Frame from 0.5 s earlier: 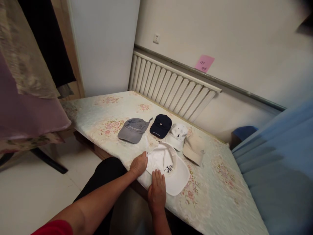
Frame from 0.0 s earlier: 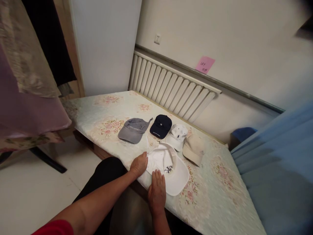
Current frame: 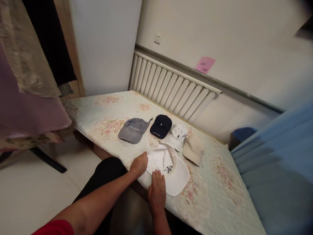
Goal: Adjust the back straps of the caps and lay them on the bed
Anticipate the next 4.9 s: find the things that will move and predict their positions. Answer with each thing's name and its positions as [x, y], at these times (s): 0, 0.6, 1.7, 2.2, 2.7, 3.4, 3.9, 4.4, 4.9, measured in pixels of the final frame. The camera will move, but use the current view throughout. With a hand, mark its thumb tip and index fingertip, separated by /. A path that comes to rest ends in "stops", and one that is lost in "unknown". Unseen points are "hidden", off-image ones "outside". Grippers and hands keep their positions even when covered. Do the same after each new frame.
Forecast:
white cap with black CK logo: [167, 167] [167, 167] [168, 167] [166, 167] [167, 167] [166, 167] [165, 165] [163, 163] [159, 158]
left hand: [147, 158]/[147, 155] [147, 158]/[147, 155] [146, 158]/[147, 156] [146, 159]/[147, 156] [146, 159]/[148, 156] [147, 154]/[148, 153] [149, 139]/[150, 141] [147, 133]/[151, 140] [153, 138]/[152, 140]

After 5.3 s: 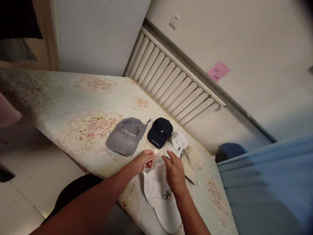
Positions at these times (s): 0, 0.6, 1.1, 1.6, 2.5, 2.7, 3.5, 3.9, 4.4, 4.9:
left hand: [158, 156]/[154, 157] [159, 159]/[157, 163] [160, 168]/[157, 172] [160, 170]/[157, 173] [161, 169]/[156, 173] [161, 169]/[156, 173] [161, 169]/[157, 173] [162, 169]/[159, 172] [160, 172]/[159, 172] [160, 170]/[159, 168]
right hand: [170, 164]/[163, 157] [170, 164]/[167, 160] [169, 167]/[167, 162] [168, 169]/[167, 164] [167, 169]/[167, 164] [167, 169]/[167, 164] [167, 170]/[166, 165] [165, 170]/[164, 164] [164, 170]/[164, 165] [163, 172]/[163, 165]

